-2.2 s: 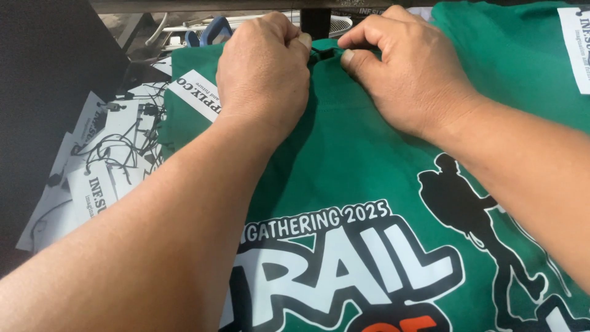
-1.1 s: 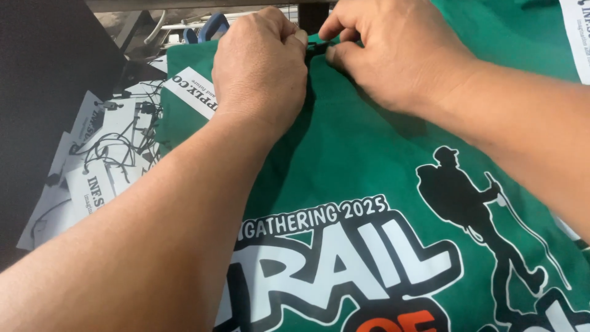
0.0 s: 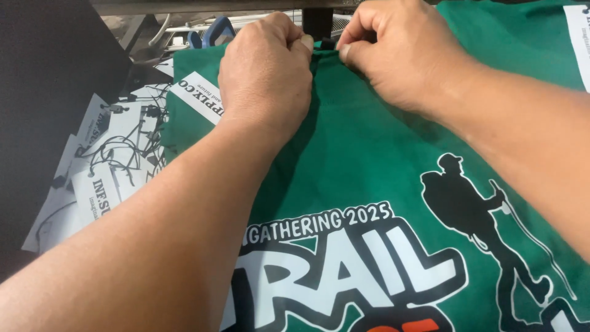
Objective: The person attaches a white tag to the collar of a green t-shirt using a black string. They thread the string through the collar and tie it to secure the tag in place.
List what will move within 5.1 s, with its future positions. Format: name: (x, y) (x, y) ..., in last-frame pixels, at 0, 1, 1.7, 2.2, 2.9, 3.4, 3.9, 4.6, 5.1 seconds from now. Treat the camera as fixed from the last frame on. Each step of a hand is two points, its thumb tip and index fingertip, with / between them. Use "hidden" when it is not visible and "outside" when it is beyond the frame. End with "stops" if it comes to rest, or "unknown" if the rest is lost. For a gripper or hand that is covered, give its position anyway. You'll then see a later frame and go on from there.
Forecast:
white tag with black string: (201, 98) (201, 97) (200, 96) (202, 97) (259, 116) (238, 124) (234, 132) (195, 89) (194, 90)
left hand: (304, 39)/(302, 50) (305, 40)/(299, 55) (303, 38)/(299, 52) (304, 40)/(299, 53) (248, 63)/(270, 70) outside (260, 2)/(259, 21) (296, 32)/(291, 49) (301, 38)/(294, 56)
right hand: (344, 52)/(344, 54) (349, 51)/(349, 55) (350, 50)/(348, 56) (350, 52)/(348, 56) (348, 47)/(343, 52) (314, 46)/(314, 46) (305, 76)/(300, 77) (346, 53)/(348, 57) (344, 48)/(345, 53)

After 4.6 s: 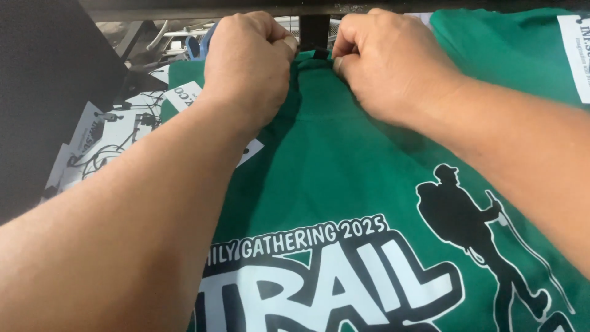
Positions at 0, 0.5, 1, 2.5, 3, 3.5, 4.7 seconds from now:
left hand: (290, 42)/(286, 58) (295, 48)/(288, 65) (291, 43)/(289, 57) (294, 56)/(295, 68) (294, 51)/(287, 69) (302, 57)/(305, 67) (298, 53)/(293, 72)

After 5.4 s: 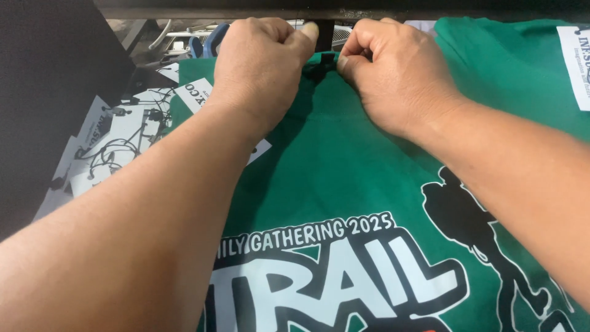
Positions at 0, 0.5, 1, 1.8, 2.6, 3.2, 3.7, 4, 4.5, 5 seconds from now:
left hand: (313, 31)/(273, 64) (302, 62)/(302, 66) (304, 45)/(298, 62) (317, 35)/(299, 59) (329, 44)/(308, 70) (303, 49)/(295, 62) (303, 50)/(300, 59) (299, 58)/(299, 66) (307, 58)/(308, 68) (314, 58)/(313, 66)
right hand: (341, 61)/(347, 68) (345, 61)/(348, 69) (345, 60)/(347, 69) (322, 61)/(334, 41) (325, 55)/(342, 58) (342, 62)/(343, 65) stops

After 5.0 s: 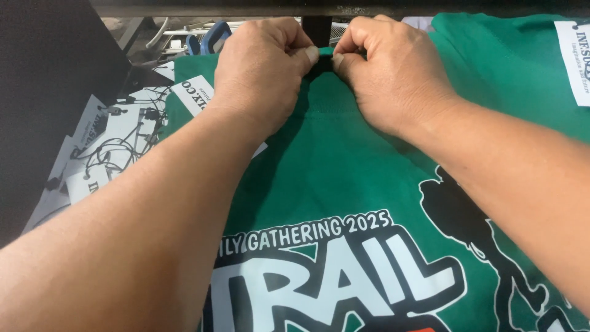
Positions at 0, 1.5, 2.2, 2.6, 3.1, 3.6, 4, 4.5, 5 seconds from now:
left hand: (311, 55)/(310, 63) (304, 44)/(293, 64) (310, 50)/(299, 69) (316, 54)/(305, 70) (288, 10)/(289, 51) (306, 67)/(303, 69) (308, 61)/(303, 68) (316, 52)/(297, 73) (310, 62)/(301, 69)
right hand: (337, 58)/(340, 62) (342, 59)/(343, 67) (342, 59)/(343, 68) (343, 59)/(343, 70) (339, 58)/(340, 67) (362, 66)/(349, 51) (352, 61)/(350, 63) (350, 62)/(352, 64) (348, 64)/(350, 68)

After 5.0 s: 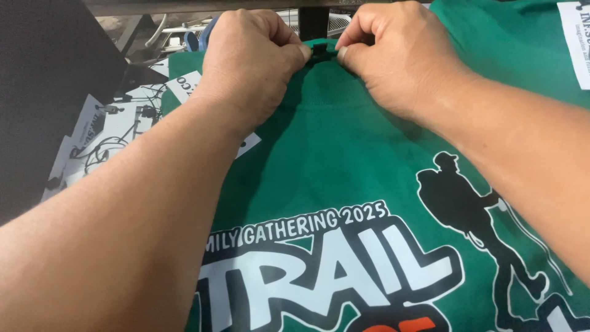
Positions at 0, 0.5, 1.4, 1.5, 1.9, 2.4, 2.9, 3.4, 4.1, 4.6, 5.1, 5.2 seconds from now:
white tag with black string: (186, 88) (186, 81) (169, 66) (178, 79) (187, 88) (186, 84) (178, 79) (213, 75) (263, 95) stops
left hand: (303, 52)/(294, 59) (309, 49)/(302, 56) (293, 62)/(294, 60) (297, 57)/(298, 58) (304, 55)/(304, 54) (307, 51)/(309, 45) (314, 29)/(306, 33) outside (436, 181)/(408, 158) outside/(503, 242) outside/(505, 279) outside/(512, 292)
right hand: (342, 53)/(344, 57) (340, 52)/(342, 56) (343, 50)/(341, 55) (343, 50)/(341, 55) (342, 49)/(341, 54) (328, 46)/(329, 44) (333, 36)/(336, 51) (375, 1)/(368, 12) (442, 179)/(440, 184) (500, 208)/(464, 202) (519, 187)/(489, 191) (510, 191)/(483, 192)

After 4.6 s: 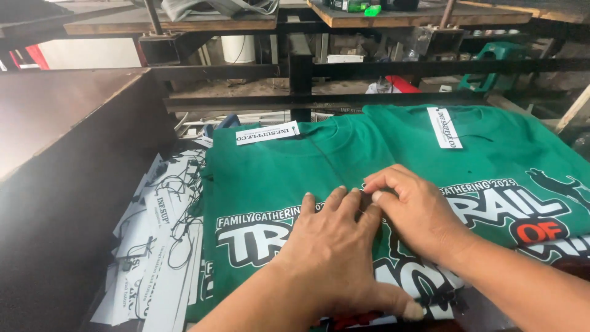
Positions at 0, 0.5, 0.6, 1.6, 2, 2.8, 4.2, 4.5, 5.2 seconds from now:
green printed t-shirt: (312, 203) (312, 203) (312, 203) (311, 209) (309, 211) (308, 208) (453, 147) (487, 121) (496, 136)
white tag with black string: (267, 133) (267, 133) (267, 133) (267, 133) (267, 133) (267, 133) (424, 73) (480, 51) (474, 66)
left hand: (421, 317)/(376, 205) (425, 301)/(385, 227) (425, 298)/(386, 231) (405, 258)/(394, 241) (405, 262)/(384, 217) (365, 202)/(371, 197) (549, 129)/(533, 139) (562, 126)/(544, 132) (589, 140)/(573, 143)
right hand: (379, 194)/(366, 196) (383, 183)/(376, 189) (382, 186)/(376, 192) (367, 176)/(372, 188) (364, 177)/(375, 192) (395, 119)/(383, 135) (501, 88)/(490, 61) unknown

